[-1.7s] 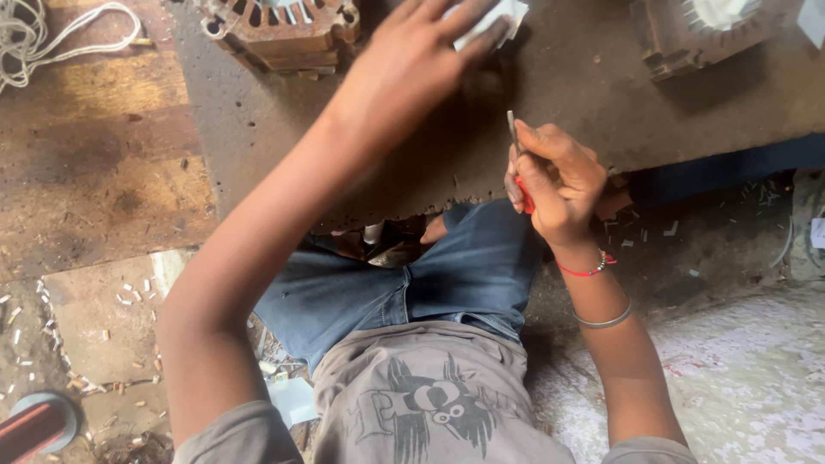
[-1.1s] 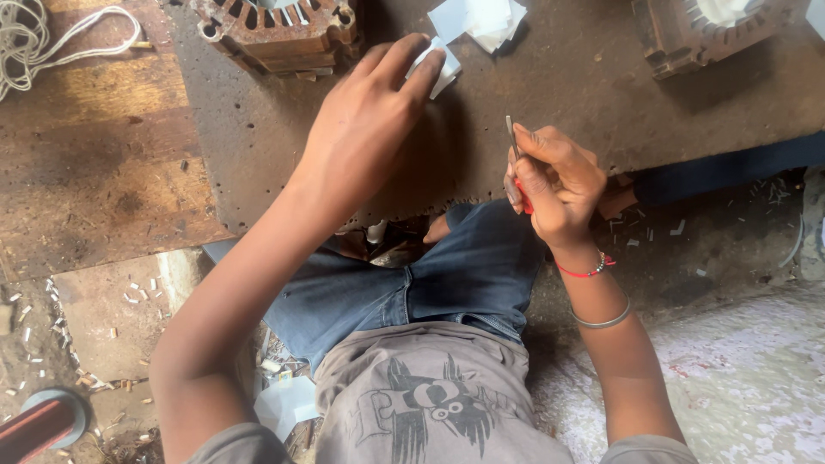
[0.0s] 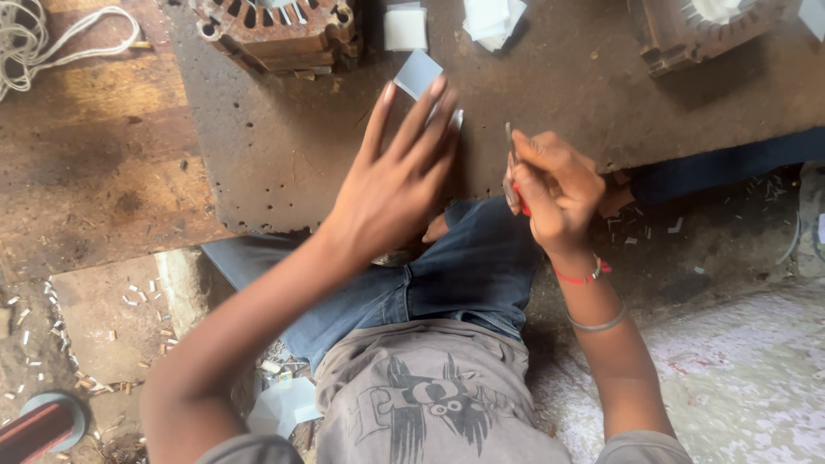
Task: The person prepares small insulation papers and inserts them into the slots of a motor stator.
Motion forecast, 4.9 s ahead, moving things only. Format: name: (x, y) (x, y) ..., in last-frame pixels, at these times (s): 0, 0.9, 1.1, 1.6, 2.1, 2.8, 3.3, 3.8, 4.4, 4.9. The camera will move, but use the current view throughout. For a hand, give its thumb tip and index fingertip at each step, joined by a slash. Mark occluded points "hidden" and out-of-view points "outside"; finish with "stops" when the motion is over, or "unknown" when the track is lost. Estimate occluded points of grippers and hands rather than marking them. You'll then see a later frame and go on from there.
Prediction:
red-handled screwdriver: (517, 171) (451, 200) (449, 227) (441, 173) (442, 176) (483, 175) (518, 174) (516, 170) (470, 176) (435, 181)
small insulation paper square: (456, 120) (421, 180) (423, 170) (414, 166) (421, 163) (414, 177) hidden hidden hidden hidden
small insulation paper square: (418, 75) (418, 75) (418, 75) (418, 75) (418, 75) (418, 75) (418, 75) (408, 103) (419, 158) (414, 160)
left hand: (434, 179)/(448, 130) (431, 218)/(440, 168) (426, 206)/(432, 185) (429, 215)/(429, 177) (412, 210)/(425, 174) (428, 223)/(430, 190) (300, 53)/(323, 14) (389, 143)/(405, 90) (418, 189)/(421, 156) (424, 220)/(421, 182)
right hand: (517, 163)/(512, 139) (496, 209)/(464, 195) (488, 229)/(459, 216) (489, 190)/(451, 167) (494, 192)/(449, 167) (497, 184)/(461, 177) (521, 162)/(510, 145) (518, 161)/(507, 141) (502, 177)/(482, 154) (491, 198)/(446, 178)

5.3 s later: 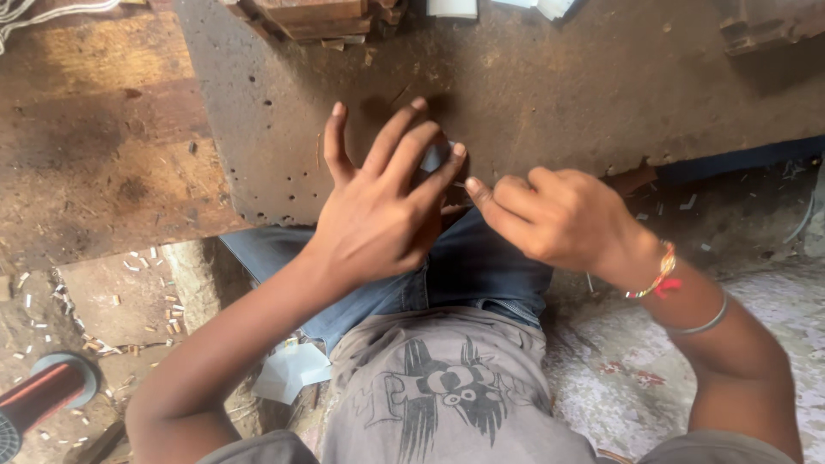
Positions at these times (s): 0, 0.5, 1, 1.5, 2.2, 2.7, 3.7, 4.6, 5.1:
red-handled screwdriver: (462, 186) (479, 200) (458, 179) (466, 164) (545, 182) (560, 170) (546, 192) (454, 180) (455, 179)
small insulation paper square: (433, 157) (436, 151) (441, 159) (444, 154) (420, 195) hidden hidden hidden hidden
small insulation paper square: outside outside outside outside outside outside (455, 124) (431, 160) (429, 151)
left hand: (442, 209)/(454, 153) (431, 191)/(437, 160) (447, 210)/(452, 175) (430, 200)/(453, 173) (416, 204)/(438, 188) unknown
right hand: (496, 193)/(478, 179) (517, 216)/(486, 203) (511, 194)/(471, 173) (518, 184)/(476, 159) (542, 159)/(525, 144) (560, 159)/(554, 140) (549, 172)/(541, 153) (508, 190)/(467, 173) (488, 187)/(471, 172)

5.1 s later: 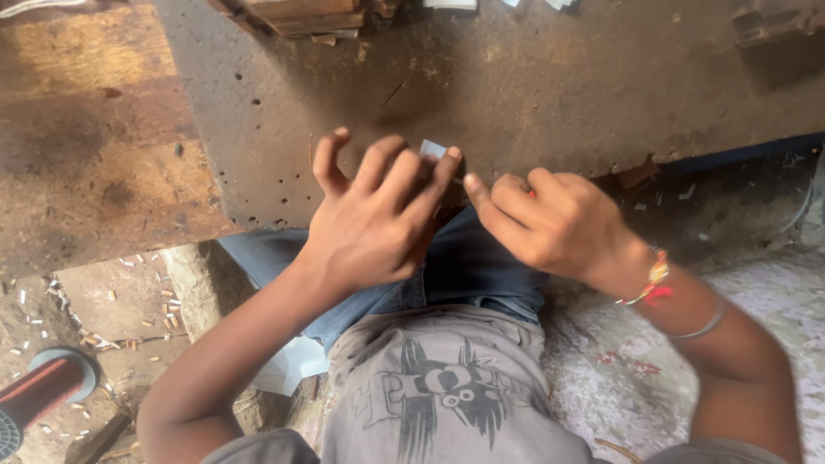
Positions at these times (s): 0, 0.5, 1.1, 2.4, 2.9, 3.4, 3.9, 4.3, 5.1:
red-handled screwdriver: (460, 180) (453, 230) (448, 181) (559, 173) (556, 177) (557, 180) (513, 168) (480, 159) (462, 192)
small insulation paper square: hidden hidden hidden hidden hidden hidden (456, 151) (446, 151) (437, 169)
left hand: (426, 212)/(448, 156) (423, 187)/(422, 163) (426, 215)/(435, 183) unknown
right hand: (494, 189)/(477, 174) (502, 242)/(468, 227) (500, 199)/(460, 176) (561, 161)/(554, 143) (555, 167)/(554, 146) (557, 171)/(556, 150) (537, 176)/(523, 152) (525, 185)/(490, 155) (510, 206)/(476, 194)

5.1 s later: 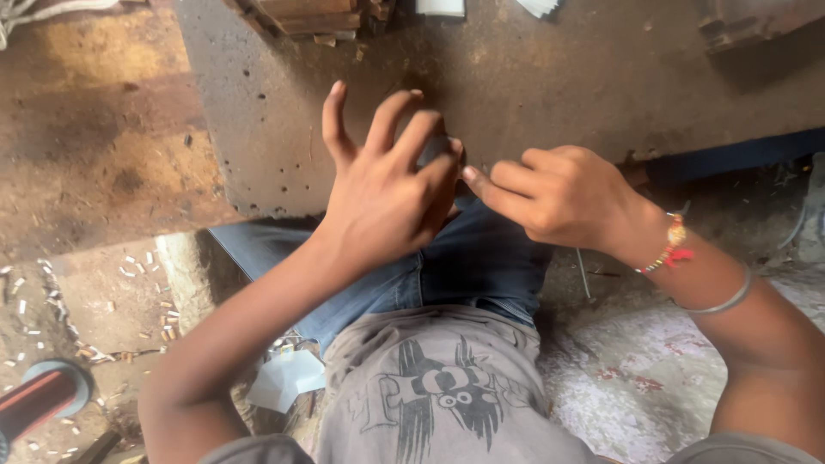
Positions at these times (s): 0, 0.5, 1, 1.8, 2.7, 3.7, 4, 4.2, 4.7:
red-handled screwdriver: (460, 174) (491, 168) (467, 140) (451, 171) (553, 149) (466, 155) (470, 148) (467, 171) (466, 160)
small insulation paper square: hidden hidden hidden hidden hidden (454, 143) (446, 137) (443, 149) (450, 164)
left hand: (456, 192)/(450, 152) (445, 180)/(435, 144) (449, 197)/(456, 155) (435, 184)/(438, 138) outside (454, 195)/(452, 156) (450, 180)/(459, 139) (444, 197)/(460, 147) (434, 199)/(457, 142)
right hand: (506, 188)/(473, 176) (544, 187)/(504, 163) (511, 164)/(475, 135) (494, 180)/(472, 168) (553, 138)/(547, 121) (520, 176)/(476, 150) (510, 167)/(485, 146) (513, 181)/(485, 167) (520, 174)/(480, 159)

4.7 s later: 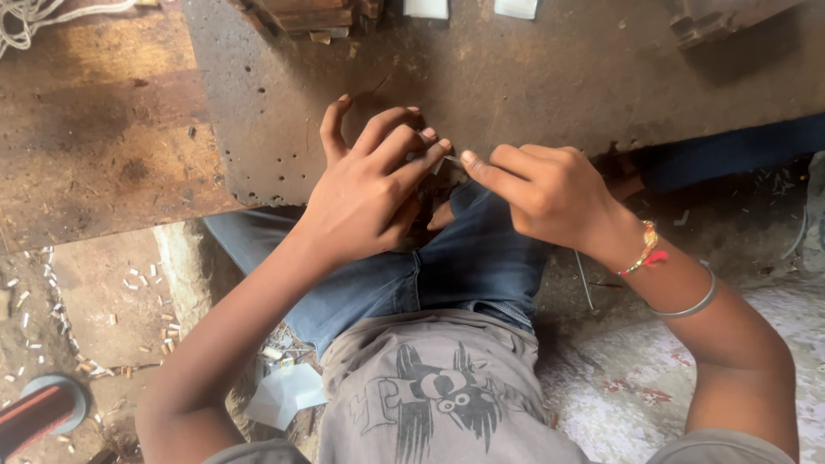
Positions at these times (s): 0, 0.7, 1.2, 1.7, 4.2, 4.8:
red-handled screwdriver: (454, 159) (441, 177) (466, 175) (451, 149) (539, 138) (537, 136)
small insulation paper square: (438, 162) (426, 154) (418, 148) (428, 146) hidden hidden
left hand: (425, 197)/(445, 141) (446, 192)/(445, 142) (407, 184)/(417, 161) (439, 192)/(437, 153) outside (439, 176)/(455, 120)
right hand: (506, 170)/(467, 157) (490, 187)/(461, 172) (520, 189)/(477, 173) (503, 169)/(457, 140) (539, 134)/(534, 108) (538, 129)/(533, 104)

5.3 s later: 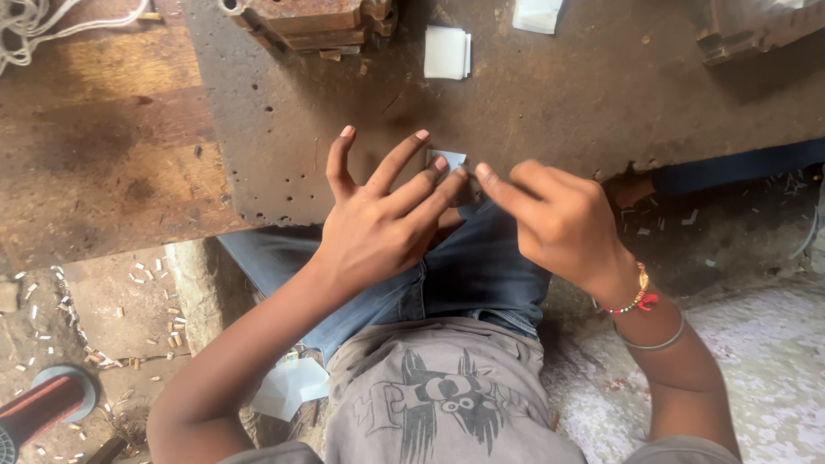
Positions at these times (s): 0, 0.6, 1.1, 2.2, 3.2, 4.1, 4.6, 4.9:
red-handled screwdriver: (472, 175) (463, 188) (496, 196) (450, 189) (549, 163) (547, 163) (555, 163) (555, 169)
small insulation paper square: (447, 162) (436, 163) (424, 155) (429, 156) hidden hidden hidden hidden
neat stack of insulation papers: (447, 53) (447, 53) (447, 53) (447, 53) (447, 53) (437, 43) outside outside
loose pile of insulation papers: (536, 15) (536, 15) (536, 15) (536, 15) (536, 15) (536, 15) (536, 15) (550, 4)
left hand: (453, 213)/(455, 172) (448, 208)/(449, 161) (432, 204)/(426, 163) (441, 206)/(426, 162) outside (439, 74)/(433, 37) (468, 34)/outside (497, 52)/(524, 17)
right hand: (521, 194)/(479, 169) (504, 196)/(478, 184) (540, 216)/(504, 197) (488, 196)/(468, 186) (550, 156)/(545, 132) (550, 157)/(545, 139) (556, 159)/(557, 134) (556, 161)/(557, 137)

